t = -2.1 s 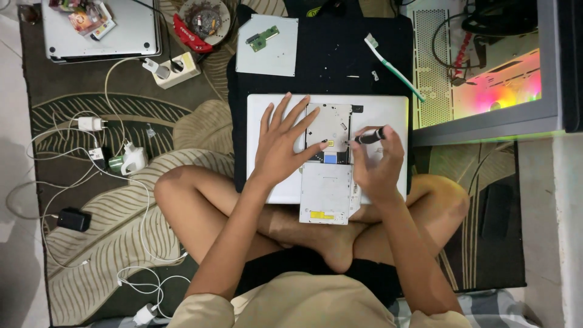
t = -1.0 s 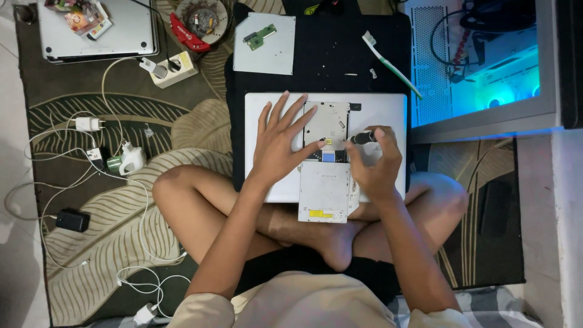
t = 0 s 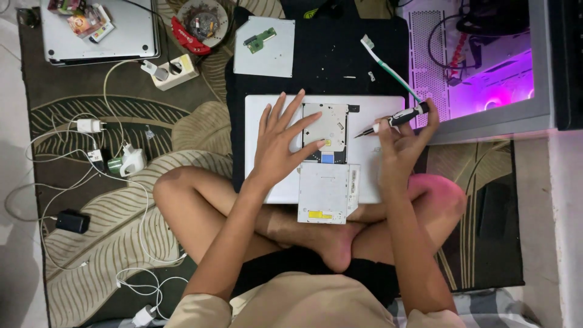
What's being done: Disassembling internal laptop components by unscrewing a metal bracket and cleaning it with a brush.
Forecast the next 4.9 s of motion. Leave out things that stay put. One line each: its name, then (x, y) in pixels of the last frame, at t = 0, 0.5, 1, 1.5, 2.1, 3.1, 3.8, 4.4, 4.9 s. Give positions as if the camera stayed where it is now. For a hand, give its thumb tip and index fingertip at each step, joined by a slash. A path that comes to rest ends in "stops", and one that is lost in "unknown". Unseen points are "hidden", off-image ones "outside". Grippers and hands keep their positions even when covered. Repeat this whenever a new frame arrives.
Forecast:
black and silver precision screwdriver: (394, 120) (394, 121) (397, 118) (398, 119) (364, 128) (338, 131) (323, 145) (326, 140) (326, 139)
left hand: (324, 144)/(321, 116) (358, 142)/(353, 139) (337, 55)/(334, 55) (329, 45)/(328, 45) (313, 143)/(308, 110) (312, 148)/(307, 113) stops
right hand: (383, 123)/(434, 101) (385, 123)/(433, 103) (383, 125)/(431, 100) (385, 126)/(432, 101) (347, 135)/(395, 110) (327, 137)/(357, 109) (319, 149)/(329, 133) (325, 147)/(335, 128) (320, 149)/(332, 125)

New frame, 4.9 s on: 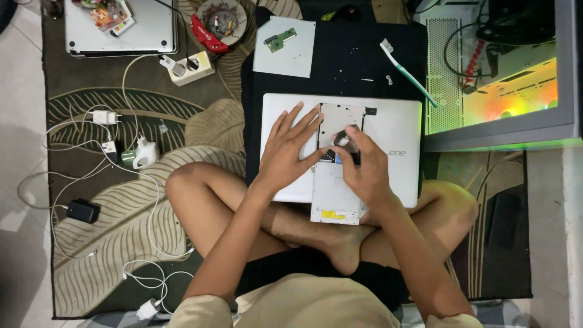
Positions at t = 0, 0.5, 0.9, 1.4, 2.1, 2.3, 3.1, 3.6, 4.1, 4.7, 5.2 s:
black and silver precision screwdriver: (342, 140) (338, 139) (341, 137) (343, 139) (346, 139) (345, 138) (366, 129) (405, 132) (414, 141) (420, 142) (421, 138)
left hand: (328, 149)/(324, 114) (327, 150)/(324, 116) (327, 150)/(324, 116) (327, 150)/(323, 116) (327, 150)/(324, 115) (328, 150)/(324, 115) (331, 153)/(329, 141) (324, 142)/(322, 141) (357, 55)/(352, 56) (357, 46)/(354, 39) (319, 140)/(321, 113)
right hand: (335, 150)/(350, 126) (333, 147)/(343, 124) (335, 149)/(350, 122) (337, 149)/(350, 124) (342, 147)/(361, 124) (339, 150)/(357, 126) (351, 141)/(403, 111) (386, 138)/(454, 117) (396, 153)/(450, 126) (401, 153)/(456, 129) (399, 143)/(466, 126)

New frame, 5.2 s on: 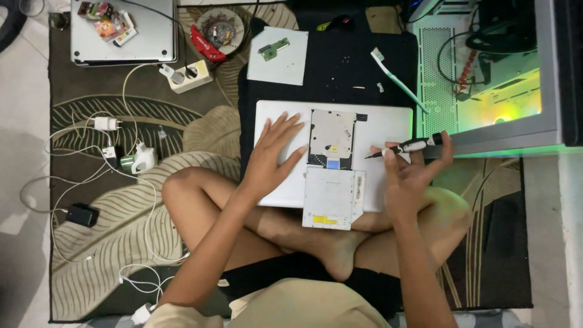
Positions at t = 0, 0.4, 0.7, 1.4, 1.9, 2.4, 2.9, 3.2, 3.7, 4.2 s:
black and silver precision screwdriver: (406, 147) (353, 132) (335, 134) (321, 143) (314, 147) (317, 146) (316, 144) stops
right hand: (386, 152)/(450, 135) (338, 139)/(383, 110) (321, 143)/(359, 112) (311, 152)/(330, 130) (304, 155)/(317, 133) (313, 155)/(323, 134) (311, 152)/(321, 128) (312, 153)/(316, 127) (313, 154)/(320, 129) (306, 158)/(319, 128)

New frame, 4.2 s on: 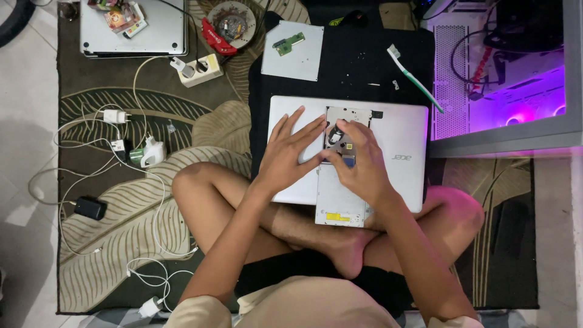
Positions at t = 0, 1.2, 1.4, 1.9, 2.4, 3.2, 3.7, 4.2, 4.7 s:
black and silver precision screwdriver: (334, 137) (335, 138) (336, 137) (339, 137) (352, 130) (352, 130) (415, 141) stops
left hand: (326, 155)/(327, 122) (329, 153)/(327, 122) (329, 153)/(327, 121) (327, 153)/(330, 126) (327, 153)/(330, 129) (329, 154)/(328, 143) (326, 141)/(324, 138) (358, 61)/(357, 59) (341, 54)/(334, 47)
right hand: (324, 153)/(341, 122) (326, 148)/(341, 121) (324, 150)/(341, 119) (328, 148)/(347, 121) (343, 142)/(378, 111) (341, 144)/(378, 109) (396, 150)/(462, 131) (396, 157)/(451, 131) (397, 155)/(452, 130)

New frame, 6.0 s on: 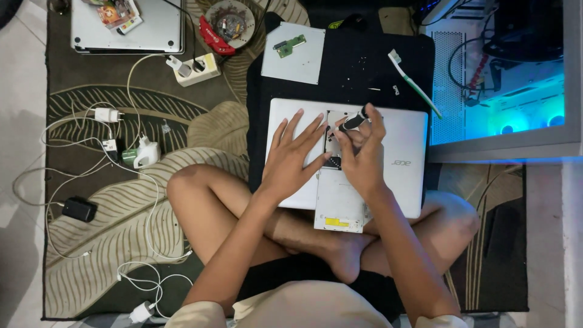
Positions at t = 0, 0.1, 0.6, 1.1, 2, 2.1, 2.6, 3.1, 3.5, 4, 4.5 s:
black and silver precision screwdriver: (351, 124) (343, 127) (340, 125) (337, 125) (335, 124) (338, 122) (339, 120) (339, 117) (339, 118) (340, 117) (359, 118)
right hand: (344, 135)/(375, 107) (333, 137)/(355, 109) (332, 137)/(352, 110) (325, 141)/(344, 111) (328, 140)/(344, 107) (328, 135)/(348, 103) (335, 134)/(349, 104) (331, 136)/(351, 102) (337, 133)/(348, 100) (333, 133)/(351, 100) (347, 128)/(391, 95)

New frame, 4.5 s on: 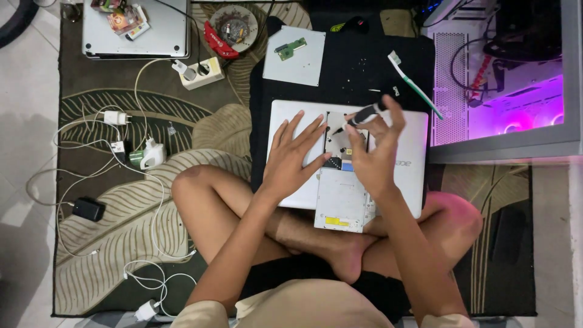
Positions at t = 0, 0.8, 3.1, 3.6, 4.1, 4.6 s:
black and silver precision screwdriver: (360, 118) (430, 151) (412, 172) stops
left hand: (332, 154)/(328, 125) (327, 131)/(328, 132) (345, 154)/(354, 117) (347, 156)/(343, 103) (345, 151)/(341, 98) (334, 126)/(336, 92)
right hand: (349, 128)/(391, 95) (415, 164)/(472, 144) unknown

